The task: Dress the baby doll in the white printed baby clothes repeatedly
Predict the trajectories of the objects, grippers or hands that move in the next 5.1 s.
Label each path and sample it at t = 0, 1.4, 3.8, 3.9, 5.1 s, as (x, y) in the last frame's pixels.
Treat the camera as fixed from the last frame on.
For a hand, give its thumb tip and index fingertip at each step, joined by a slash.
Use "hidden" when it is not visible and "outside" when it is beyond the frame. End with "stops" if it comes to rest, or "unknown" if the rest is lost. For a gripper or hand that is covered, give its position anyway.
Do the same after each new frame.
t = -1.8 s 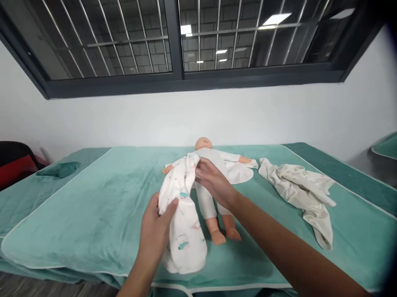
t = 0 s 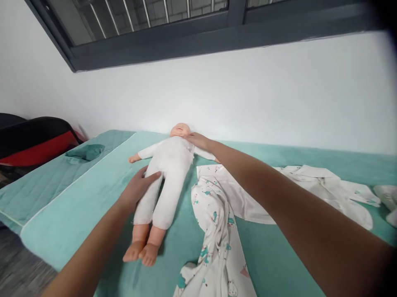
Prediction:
white baby shirt with teal prints: (254, 202) outside hidden hidden hidden
cream printed baby shirt: (388, 200) (388, 200) (388, 200) (388, 200) (300, 207)

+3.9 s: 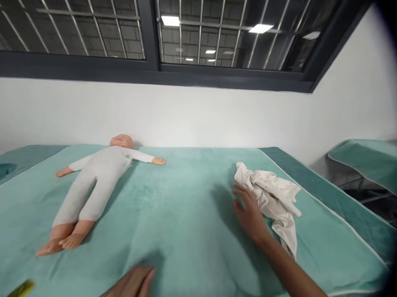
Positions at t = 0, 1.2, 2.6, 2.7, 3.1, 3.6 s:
cream printed baby shirt: (273, 205) (214, 188) (194, 173) (193, 182) (198, 187) (193, 188)
left hand: (171, 232)/(168, 231) (173, 168)/(172, 169) (158, 156)/(154, 151) (159, 166)/(154, 161) (156, 165)/(155, 164) (182, 174)/(183, 171)
right hand: (237, 201)/(233, 194) (287, 185)/(282, 174) (234, 150)/(227, 151) (237, 153)/(230, 154) (234, 165)/(233, 165) (195, 173)/(198, 168)

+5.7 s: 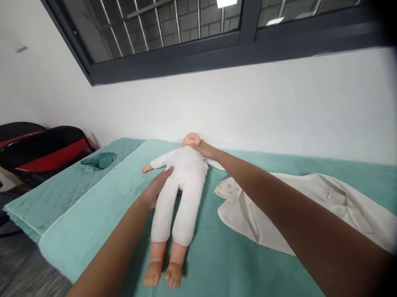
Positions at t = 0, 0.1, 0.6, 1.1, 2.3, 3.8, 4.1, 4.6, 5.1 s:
baby doll: (186, 167) (188, 169) (293, 188) (331, 211) (351, 225) (309, 212) (328, 213) (323, 207) (323, 207)
cream printed baby shirt: (304, 206) (304, 206) (304, 206) (304, 206) (238, 200) (239, 202) (241, 196) (248, 182) (245, 194)
left hand: (173, 169)/(182, 174) (174, 170)/(183, 173) (309, 199)/(283, 182) (326, 223)/(300, 203) (241, 174)/(240, 165) (260, 174)/(258, 170) (272, 177)/(265, 173) (335, 223)/(328, 210) (270, 244)/(264, 217)

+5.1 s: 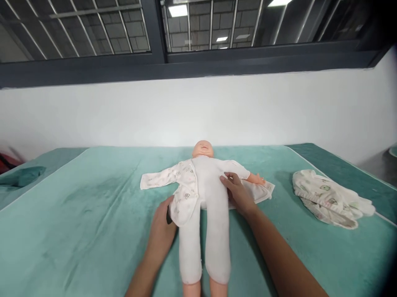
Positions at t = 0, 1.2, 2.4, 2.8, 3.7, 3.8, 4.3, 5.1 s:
baby doll: (208, 181) (210, 179) (205, 174) (209, 173) (204, 170) (207, 168) (191, 197) (191, 197)
cream printed baby shirt: (187, 186) (269, 174) (246, 172) (247, 155) (213, 170) (217, 167) (228, 252) (228, 252)
cream baby pants with green prints: (329, 199) (329, 199) (329, 199) (329, 199) (329, 199) (329, 199) (329, 199) (221, 202)
left hand: (175, 214)/(175, 198) (231, 157)/(229, 149) (227, 161)/(226, 155) (220, 153)/(226, 151) unknown
right hand: (222, 177)/(224, 176) (222, 171)/(223, 167) (250, 154)/(249, 156) (228, 175)/(224, 163) (222, 179)/(219, 178) (224, 179)/(221, 173) (276, 201)/(275, 193) (173, 187)/(180, 183)

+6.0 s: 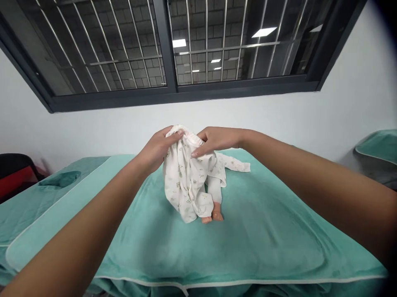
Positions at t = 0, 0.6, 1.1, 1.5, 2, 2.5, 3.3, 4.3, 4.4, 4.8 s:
baby doll: (214, 181) (214, 181) (214, 181) (214, 181) (214, 181) (214, 181) (214, 181) (214, 181) (214, 181) (208, 165)
cream baby pants with green prints: (187, 173) (188, 186) (187, 189) (191, 200) (194, 198) (196, 199) (200, 204) (211, 229) (210, 225) (203, 207)
left hand: (186, 134)/(188, 133) (189, 153)/(193, 151) (191, 162)/(193, 159) (197, 180)/(201, 169) (197, 174)/(203, 176) (196, 174)/(203, 176) (208, 187)/(207, 184) (222, 211)/(220, 204) (222, 210)/(221, 200) (212, 188)/(213, 188)
right hand: (195, 155)/(195, 154) (192, 166)/(188, 168) (190, 171)/(184, 173) (197, 168)/(189, 167) (200, 172)/(193, 173) (199, 175)/(195, 181) (210, 190)/(203, 186) (229, 207)/(229, 210) (231, 202)/(232, 205) (228, 190)/(230, 190)

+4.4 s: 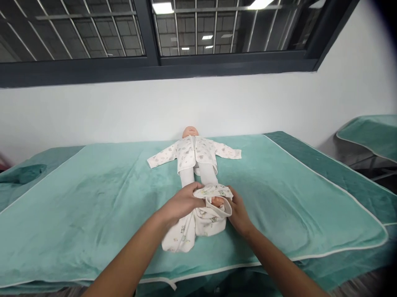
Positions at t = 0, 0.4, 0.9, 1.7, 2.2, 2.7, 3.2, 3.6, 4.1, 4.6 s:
cream baby pants with green prints: (198, 219) (191, 199) (188, 200) (191, 185) (188, 189) (188, 185) (192, 183) (188, 182) (188, 179) (192, 179)
left hand: (211, 206)/(210, 193) (201, 180)/(202, 180) (197, 186)/(198, 181) (186, 162)/(187, 163) (185, 165)/(185, 167) (185, 167)/(189, 167) (188, 174)/(192, 171) (182, 166)/(187, 169) (183, 167)/(189, 167) (193, 183)/(196, 175)
right hand: (221, 195)/(222, 198) (218, 181)/(219, 181) (217, 184)/(215, 174) (199, 170)/(194, 165) (191, 183)/(187, 179) (190, 173)/(186, 173) (195, 166)/(189, 166) (193, 175)/(188, 173) (191, 185)/(186, 180) (193, 172)/(193, 174)

